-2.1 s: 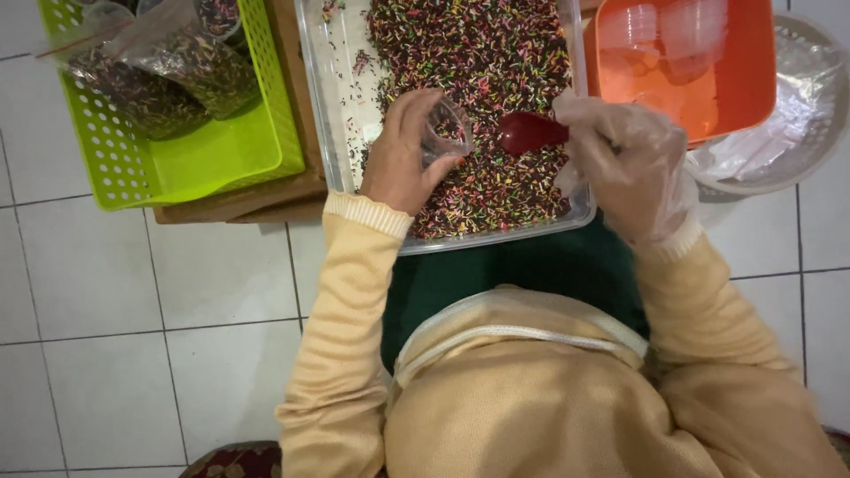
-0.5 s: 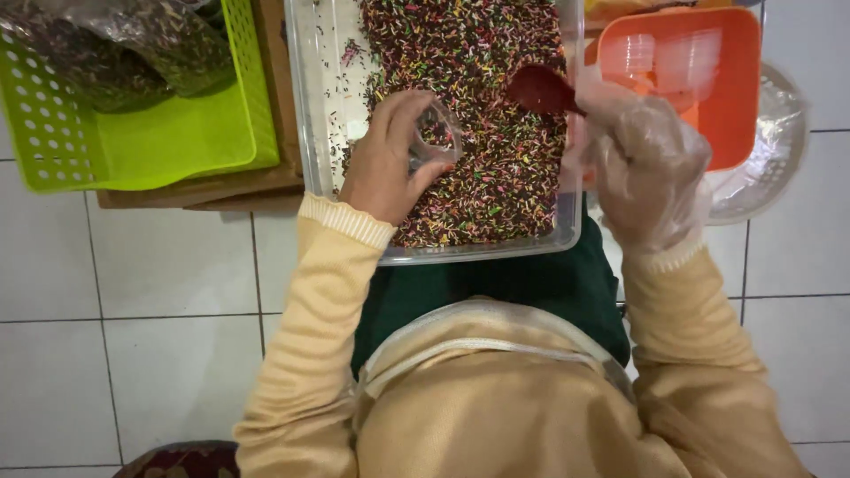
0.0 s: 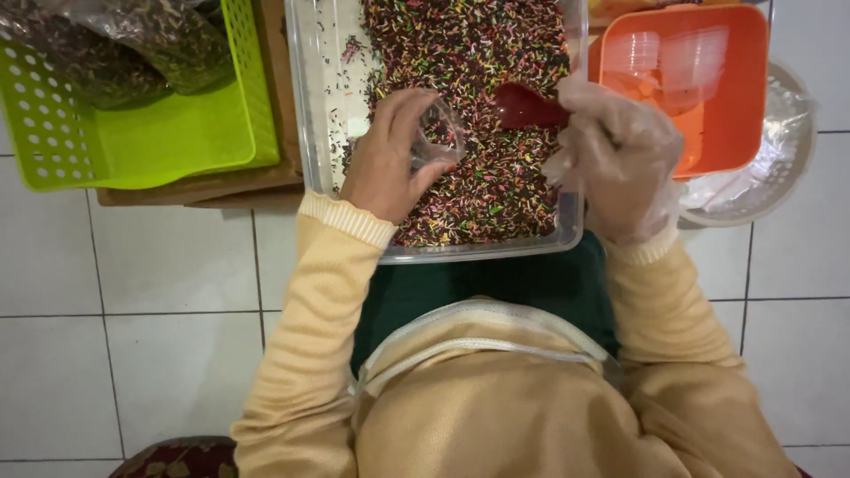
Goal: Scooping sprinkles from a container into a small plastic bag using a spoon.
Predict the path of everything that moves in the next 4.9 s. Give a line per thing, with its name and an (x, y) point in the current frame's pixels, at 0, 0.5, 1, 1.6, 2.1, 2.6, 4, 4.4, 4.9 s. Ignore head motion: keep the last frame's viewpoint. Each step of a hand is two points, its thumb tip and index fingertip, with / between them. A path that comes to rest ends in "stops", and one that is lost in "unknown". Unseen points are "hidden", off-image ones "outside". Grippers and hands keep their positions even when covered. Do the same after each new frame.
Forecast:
dark red plastic spoon: (534, 109) (508, 103) (510, 125) (501, 114) (483, 122) (490, 140) (496, 116) (503, 135) (489, 127)
right hand: (593, 104)/(562, 101) (558, 126)/(547, 123) (555, 122)/(541, 115) (552, 119)/(531, 112) (542, 131)/(531, 128) (536, 131)/(514, 129) (552, 130)/(545, 121) (545, 125)/(527, 120) (543, 150)/(529, 135)

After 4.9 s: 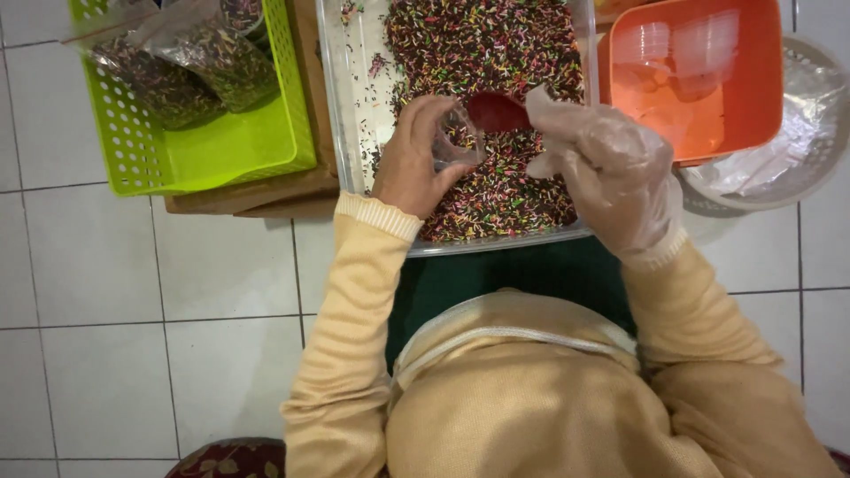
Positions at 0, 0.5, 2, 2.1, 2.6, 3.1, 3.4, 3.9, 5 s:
dark red plastic spoon: (506, 113) (524, 142) (542, 115) (535, 117) (545, 101) (555, 103) (528, 112) (546, 108) (555, 93)
small clear plastic cup: (457, 137) (434, 124) (460, 123) stops
left hand: (474, 169)/(452, 101) (450, 154)/(425, 89) (464, 150)/(454, 90) (464, 150)/(453, 89) (461, 159)/(450, 92) stops
right hand: (559, 131)/(543, 116) (560, 132)/(541, 134) (576, 114)/(561, 107) (569, 114)/(549, 110) (580, 111)/(570, 101) (602, 86)/(577, 88) (574, 132)/(563, 124) (587, 87)/(568, 95) (602, 92)/(577, 77)

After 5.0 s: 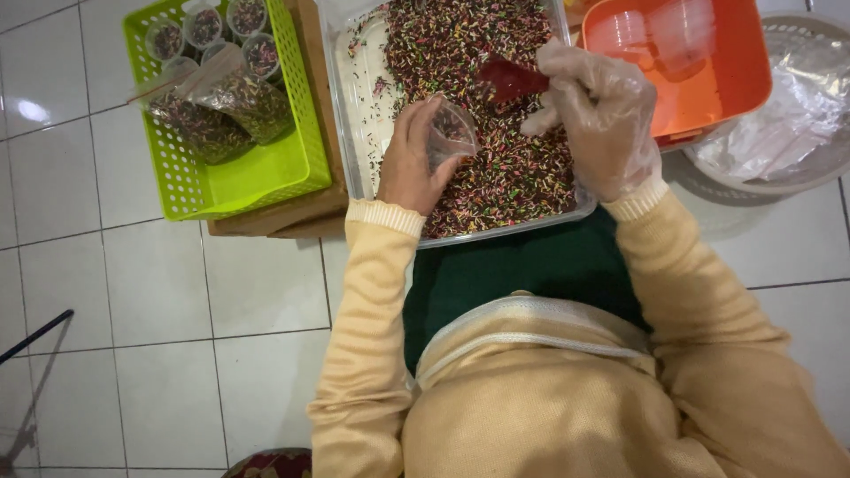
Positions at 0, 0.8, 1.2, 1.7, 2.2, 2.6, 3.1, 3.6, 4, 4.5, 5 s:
dark red plastic spoon: (518, 81) (512, 91) (512, 91) (519, 101) (515, 101) (513, 104) (547, 85) (509, 94) (502, 114) (496, 106) (499, 113)
left hand: (459, 162)/(438, 101) (460, 162)/(435, 100) (460, 161)/(437, 100) (462, 162)/(437, 98) (462, 163)/(437, 98) (464, 162)/(434, 100) (465, 161)/(436, 98) (466, 162)/(439, 100) (474, 159)/(439, 102) stops
right hand: (560, 74)/(535, 64) (552, 79)/(532, 72) (548, 88)/(536, 85) (557, 81)/(536, 89) (541, 92)/(533, 92) (553, 80)/(531, 87) (588, 81)/(565, 76) (553, 104)/(536, 103) (547, 94)/(529, 105) (542, 108)/(516, 100) (549, 94)/(536, 108)

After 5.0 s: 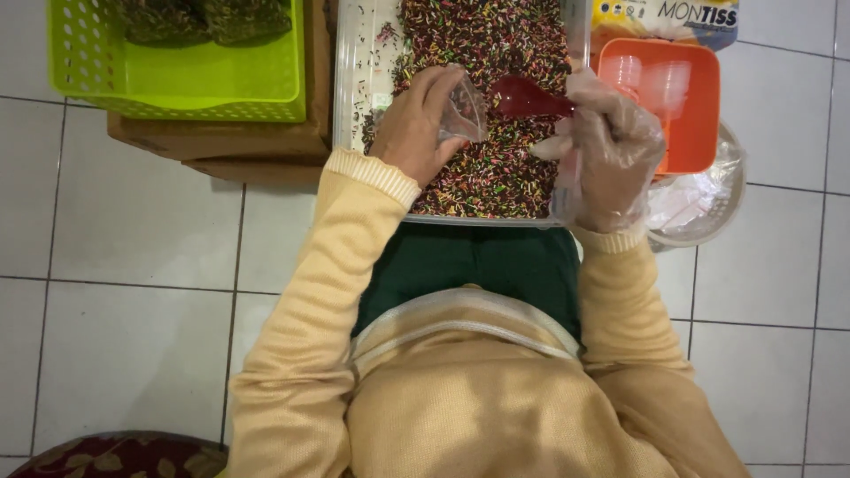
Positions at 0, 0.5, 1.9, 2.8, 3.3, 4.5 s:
dark red plastic spoon: (531, 98) (532, 86) (542, 110) (527, 112) (540, 85) (553, 97)
left hand: (469, 145)/(459, 72) (469, 145)/(460, 70) (449, 137)/(449, 70) stops
right hand: (586, 95)/(569, 105) (572, 96)/(554, 88) (571, 115)/(560, 103) (558, 108)/(547, 98) (554, 86)/(549, 84) (570, 106)/(563, 97)

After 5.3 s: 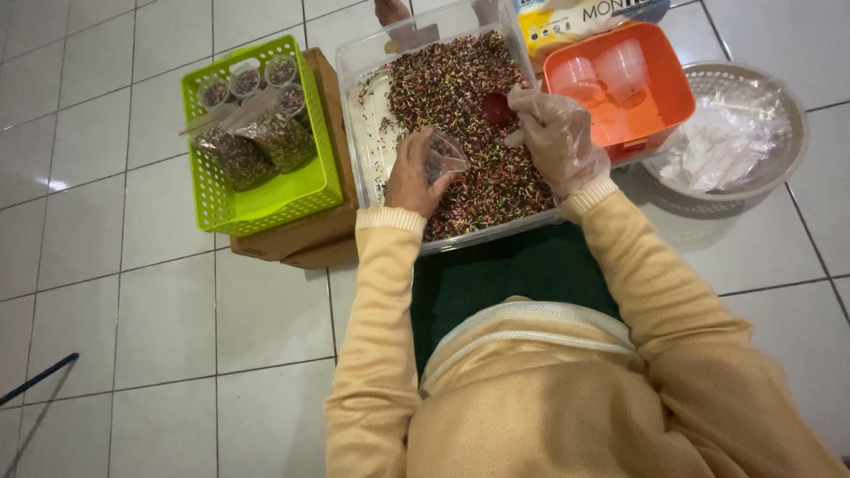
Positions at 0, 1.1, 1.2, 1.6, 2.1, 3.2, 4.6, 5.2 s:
dark red plastic spoon: (501, 109) (508, 117) (497, 118) (504, 111) (477, 123) (492, 103) (457, 128) (471, 117)
right hand: (515, 106)/(513, 106) (534, 95)/(522, 98) (526, 95)/(511, 105) (520, 105)/(511, 105) (498, 115)/(491, 111) (518, 92)/(502, 98) (488, 117)/(476, 119) (506, 109)/(498, 101)

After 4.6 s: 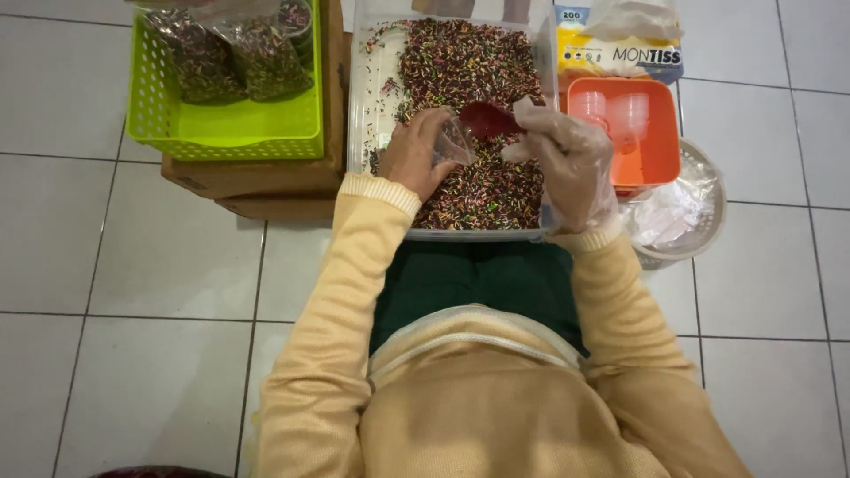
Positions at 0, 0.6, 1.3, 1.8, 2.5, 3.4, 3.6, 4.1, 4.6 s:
dark red plastic spoon: (494, 121) (504, 114) (489, 103) (491, 102) (518, 77) (544, 101) (545, 111) (533, 104) (541, 113)
small clear plastic cup: (453, 142) (458, 142) (471, 145) (465, 139) (462, 134) (455, 137) stops
right hand: (530, 121)/(518, 119) (544, 119)/(537, 108) (520, 115)/(515, 104) (532, 111)/(531, 97) (546, 92)/(539, 78) (558, 119)/(554, 103) (570, 119)/(558, 108) (551, 125)/(544, 122) (573, 117)/(562, 108)

